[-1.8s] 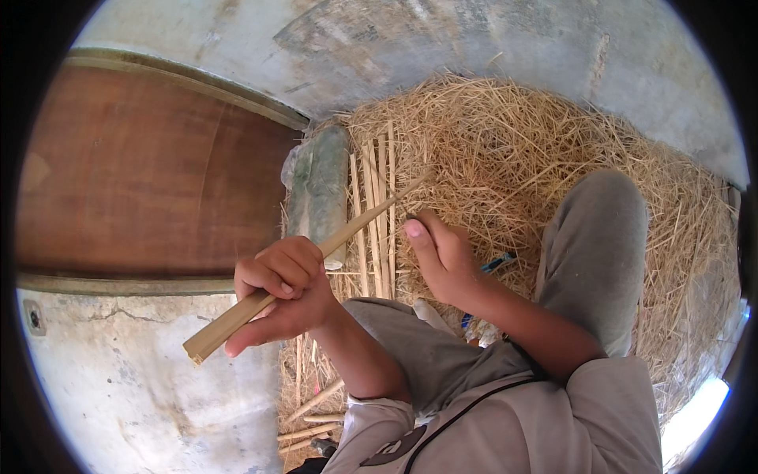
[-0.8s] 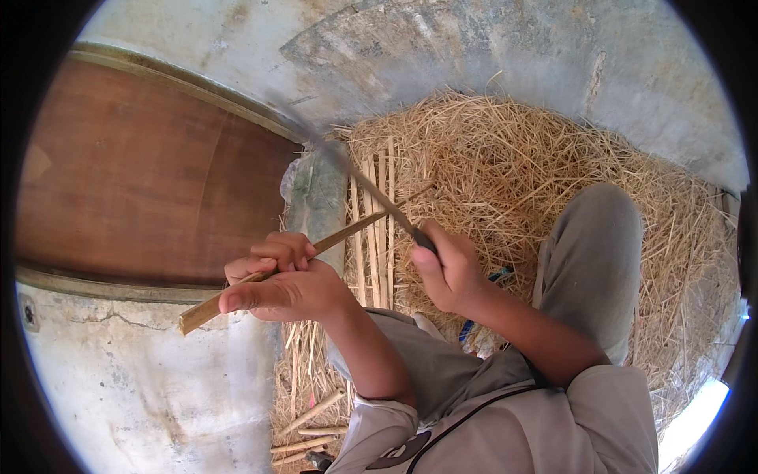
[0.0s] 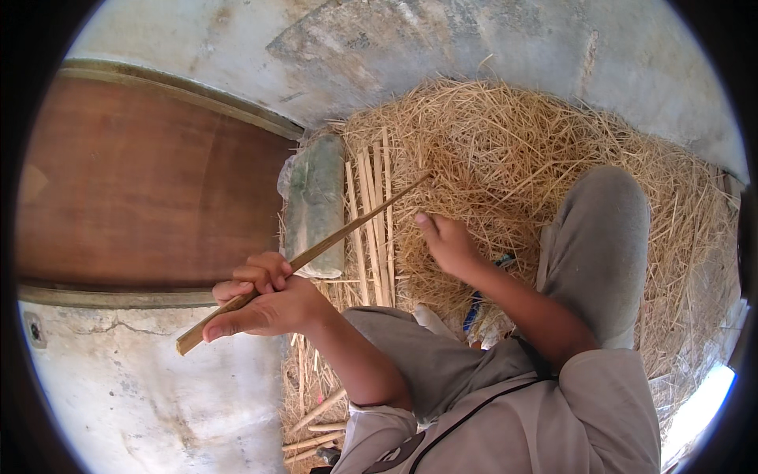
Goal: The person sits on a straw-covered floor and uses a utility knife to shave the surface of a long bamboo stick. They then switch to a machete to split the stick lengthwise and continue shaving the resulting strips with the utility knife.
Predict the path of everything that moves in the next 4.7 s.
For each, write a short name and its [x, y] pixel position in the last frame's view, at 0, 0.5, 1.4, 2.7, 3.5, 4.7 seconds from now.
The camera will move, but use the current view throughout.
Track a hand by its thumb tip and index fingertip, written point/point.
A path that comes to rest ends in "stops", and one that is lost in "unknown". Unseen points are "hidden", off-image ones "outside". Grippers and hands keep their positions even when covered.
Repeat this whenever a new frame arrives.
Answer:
long bamboo strip: [330, 241] [337, 244] [338, 245] [337, 247] [330, 259] [317, 237]
dark-bladed machete: [418, 211] [382, 221] [349, 206] [371, 212] [439, 141] [422, 202]
left hand: [211, 348]/[246, 288] [223, 366]/[254, 309] [226, 366]/[258, 305] [218, 361]/[252, 307] [240, 370]/[267, 305] [207, 342]/[242, 284]
right hand: [424, 218]/[432, 240] [395, 234]/[409, 250] [395, 252]/[405, 257] [406, 239]/[410, 246] [426, 212]/[421, 234] [420, 211]/[431, 224]

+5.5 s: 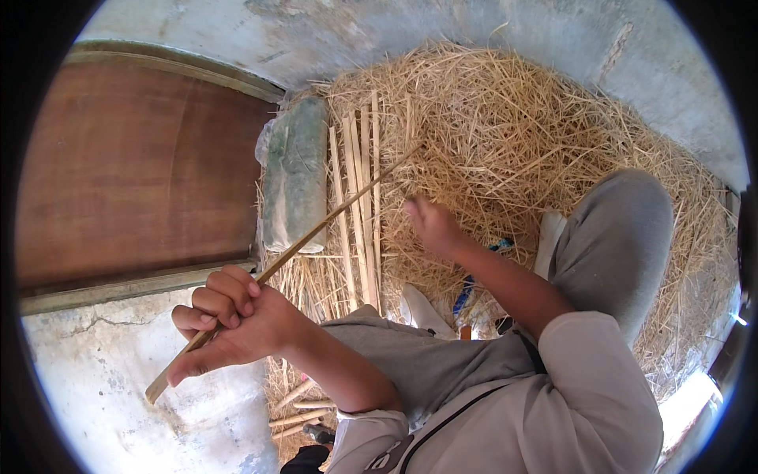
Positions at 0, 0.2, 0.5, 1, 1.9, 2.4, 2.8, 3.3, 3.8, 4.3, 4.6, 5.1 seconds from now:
long bamboo strip: [310, 233] [305, 246] [299, 250] [296, 268] [296, 269] [291, 255] [292, 249] [289, 251] [293, 256] [294, 254] [302, 246] [296, 251]
dark-bladed machete: [407, 194] [408, 186] [424, 187] [372, 229] [325, 223] [368, 204] [405, 215] [338, 235] [339, 221] [378, 193] [409, 215] [400, 179]
left hand: [177, 390]/[209, 326] [180, 393]/[212, 328] [180, 381]/[213, 324] [194, 326]/[226, 338] [202, 332]/[225, 340] [182, 318]/[214, 334] [153, 348]/[208, 331] [161, 347]/[209, 331] [166, 357]/[217, 334] [162, 350]/[214, 333] stops
right hand: [405, 206]/[418, 224] [404, 198]/[415, 215] [418, 203]/[430, 219] [379, 246]/[388, 247] [358, 249]/[371, 255] [377, 237]/[389, 245] [400, 225]/[407, 237] [362, 263]/[376, 261] [359, 242]/[374, 248] [388, 219]/[401, 232] [395, 223]/[404, 230] [403, 205]/[415, 223]

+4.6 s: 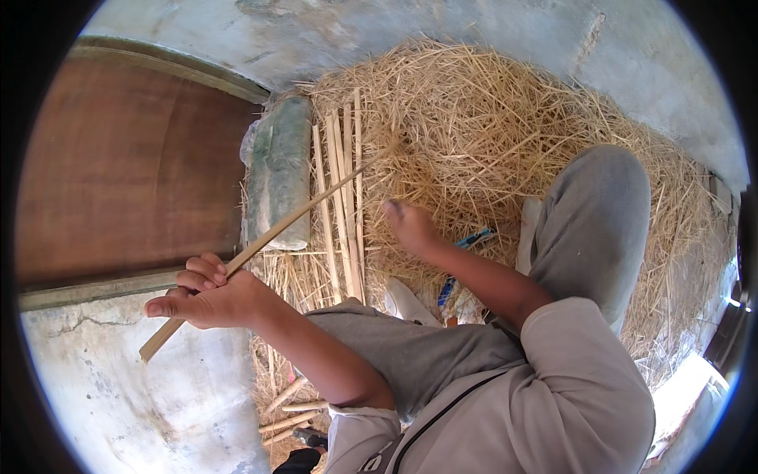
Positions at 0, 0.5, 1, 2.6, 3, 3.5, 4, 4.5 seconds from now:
long bamboo strip: [284, 223] [278, 227] [283, 229] [272, 226] [268, 218] [271, 227] [273, 225] [268, 232]
dark-bladed machete: [390, 203] [381, 169] [332, 188] [363, 238] [394, 224] [329, 182] [333, 185] [330, 188]
left hand: [142, 318]/[197, 304] [143, 318]/[198, 306] [150, 322]/[204, 312] [149, 326]/[192, 297] [135, 303]/[159, 276] [141, 323]/[186, 293] [162, 354]/[183, 293] [162, 351]/[184, 292]
right hand: [376, 210]/[386, 218] [384, 193]/[396, 212] [364, 215]/[376, 222] [373, 233]/[383, 255] [390, 239]/[391, 269] [349, 208]/[360, 236] [353, 220]/[362, 242] [353, 214]/[362, 248]

